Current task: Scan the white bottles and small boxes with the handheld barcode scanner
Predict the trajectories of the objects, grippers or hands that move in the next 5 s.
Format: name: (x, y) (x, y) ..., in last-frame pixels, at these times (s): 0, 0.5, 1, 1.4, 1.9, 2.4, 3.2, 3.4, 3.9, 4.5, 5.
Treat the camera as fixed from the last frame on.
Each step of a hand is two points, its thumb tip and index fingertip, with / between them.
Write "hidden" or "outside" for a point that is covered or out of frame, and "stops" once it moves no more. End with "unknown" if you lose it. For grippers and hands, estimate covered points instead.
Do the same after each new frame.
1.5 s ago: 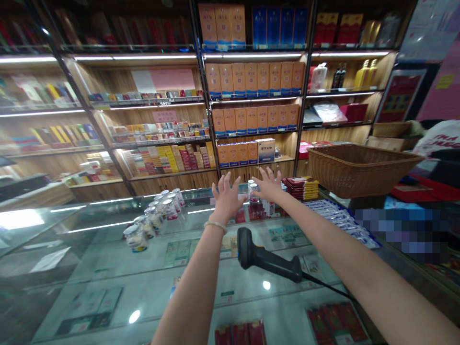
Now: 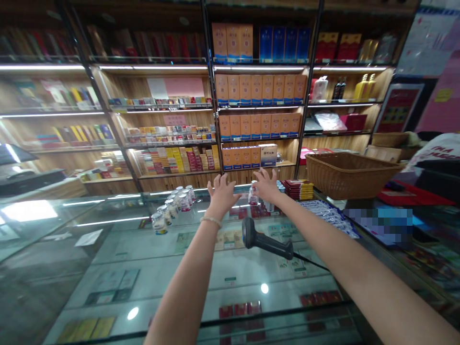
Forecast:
small white bottle with pink label: (253, 196) (245, 197) (244, 202) (245, 205) (245, 207) (244, 203) (244, 204) (243, 203) (244, 210) (242, 211) (241, 206)
left hand: (240, 195)/(237, 184) (236, 204)/(233, 196) (237, 210)/(234, 204) (241, 211)/(239, 210) (240, 209)/(239, 210) (239, 207)/(239, 208) (245, 212)/(238, 209) (243, 210)/(238, 207) (241, 212)/(238, 210) (235, 208)/(237, 209) (237, 216)/(234, 201)
right hand: (253, 193)/(253, 191) (247, 191)/(248, 189) (248, 194)/(247, 191) (250, 198)/(248, 193) (251, 198)/(251, 187) (245, 215)/(248, 189) (245, 216)/(247, 194) (243, 216)/(246, 191) (247, 216)/(246, 196) (250, 211)/(250, 202) (252, 207)/(254, 200)

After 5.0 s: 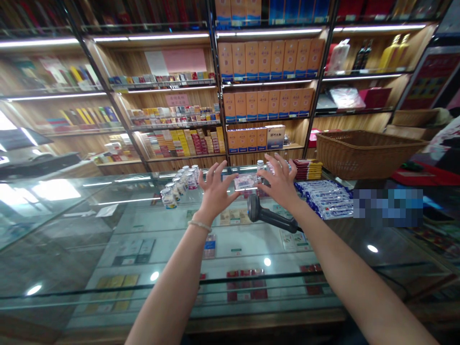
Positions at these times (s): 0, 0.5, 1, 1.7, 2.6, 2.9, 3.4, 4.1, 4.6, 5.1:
black handheld barcode scanner: (268, 216) (268, 216) (268, 216) (257, 212) (252, 206) (251, 207) (252, 206) (258, 200) stops
right hand: (256, 184)/(258, 177) (255, 181)/(255, 172) (250, 217)/(260, 189) (259, 222)/(262, 210) (253, 218)/(255, 205) (253, 219)/(255, 207) (255, 219)/(256, 205) (261, 210)/(263, 200) (264, 210)/(267, 198) (256, 205)/(265, 187)

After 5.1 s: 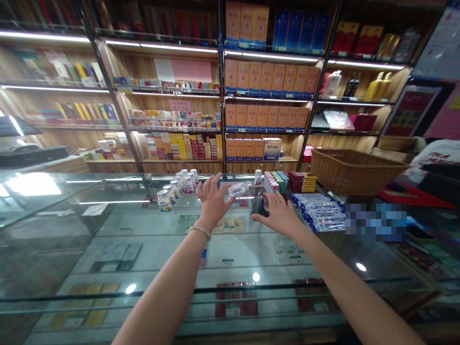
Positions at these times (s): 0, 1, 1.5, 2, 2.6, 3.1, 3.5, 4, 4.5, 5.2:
black handheld barcode scanner: (260, 205) (268, 220) stops
small white bottle with pink label: (238, 190) (243, 190) (248, 192) (248, 191) (247, 187) (248, 188) (244, 186) (247, 190) (243, 190) (234, 190)
left hand: (232, 196)/(230, 187) (237, 198)/(235, 189) (247, 202)/(240, 189) (244, 199)/(239, 193) (245, 197)/(241, 192) (248, 200)/(243, 196) (240, 195)/(239, 192) (242, 198)/(243, 195) (242, 195)/(239, 194) (233, 196)/(231, 193)
right hand: (254, 213)/(263, 195) (255, 190)/(252, 184) (257, 183)/(257, 187) (257, 181)/(257, 187) (251, 188)/(252, 185) (247, 189)/(253, 188) (248, 203)/(249, 175) (250, 201)/(251, 179) (251, 198)/(248, 181) (236, 181)/(238, 180)

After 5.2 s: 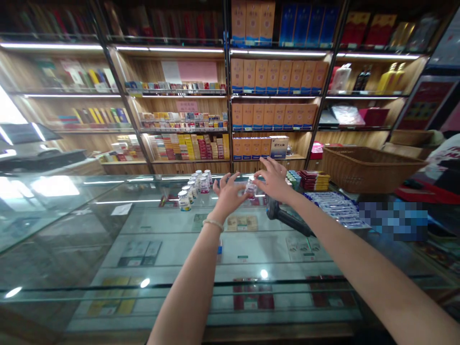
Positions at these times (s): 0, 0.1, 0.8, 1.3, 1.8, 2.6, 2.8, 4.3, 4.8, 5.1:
small white bottle with pink label: (250, 189) (244, 187) (207, 202) (205, 207) (205, 207) (202, 193) (201, 192) (203, 187) stops
left hand: (249, 194)/(247, 192) (244, 193)/(242, 191) (206, 210)/(205, 208) (206, 215)/(204, 211) (197, 210)/(193, 189) (194, 201)/(187, 186) (194, 200)/(187, 186) (252, 189)/(247, 172) (257, 194)/(253, 180) (258, 197)/(255, 183)
right hand: (253, 180)/(254, 179) (247, 178)/(249, 178) (207, 197)/(210, 195) (208, 201)/(209, 196) (211, 213)/(208, 199) (205, 200)/(203, 188) (205, 199)/(203, 187) (270, 192)/(271, 176) (275, 196)/(276, 183) (277, 199)/(276, 186)

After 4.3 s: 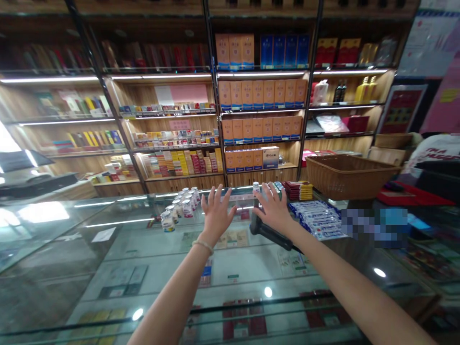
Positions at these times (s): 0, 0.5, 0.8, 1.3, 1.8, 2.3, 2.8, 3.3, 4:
left hand: (235, 206)/(230, 190) (241, 211)/(237, 197) (242, 214)/(239, 200) (240, 212)/(237, 197) stops
right hand: (253, 209)/(254, 192) (259, 212)/(260, 198) (261, 214)/(261, 201) (261, 212)/(261, 200) (260, 198)/(260, 189) (255, 188)/(257, 180) (255, 188)/(255, 182) (255, 187)/(254, 185) (249, 189)/(249, 187)

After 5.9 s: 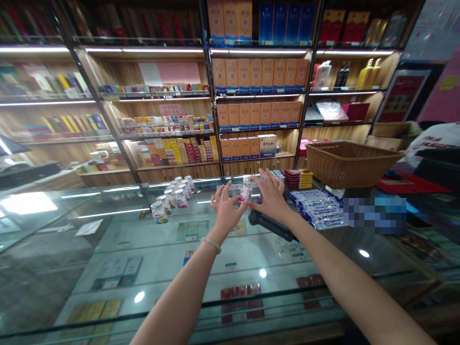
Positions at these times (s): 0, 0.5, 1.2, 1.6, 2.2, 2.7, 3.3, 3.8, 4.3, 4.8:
black handheld barcode scanner: (267, 222) (267, 222) (267, 222) (267, 222) (267, 222) (267, 222) (267, 222) (267, 222) (258, 213) (264, 199)
left hand: (245, 201)/(243, 202) (245, 199)/(242, 197) (240, 197)/(239, 198) (242, 203)/(237, 189) (241, 203)/(237, 192) (241, 204)/(238, 192) (241, 203)/(237, 194) (236, 201)/(232, 191) stops
right hand: (249, 199)/(252, 178) (249, 200)/(258, 180) (257, 195)/(256, 187) (257, 195)/(257, 187) (258, 197)/(257, 188) (258, 197)/(257, 189) (257, 197)/(257, 182) (256, 223)/(264, 202) (262, 225)/(261, 210) (265, 210)/(263, 201)

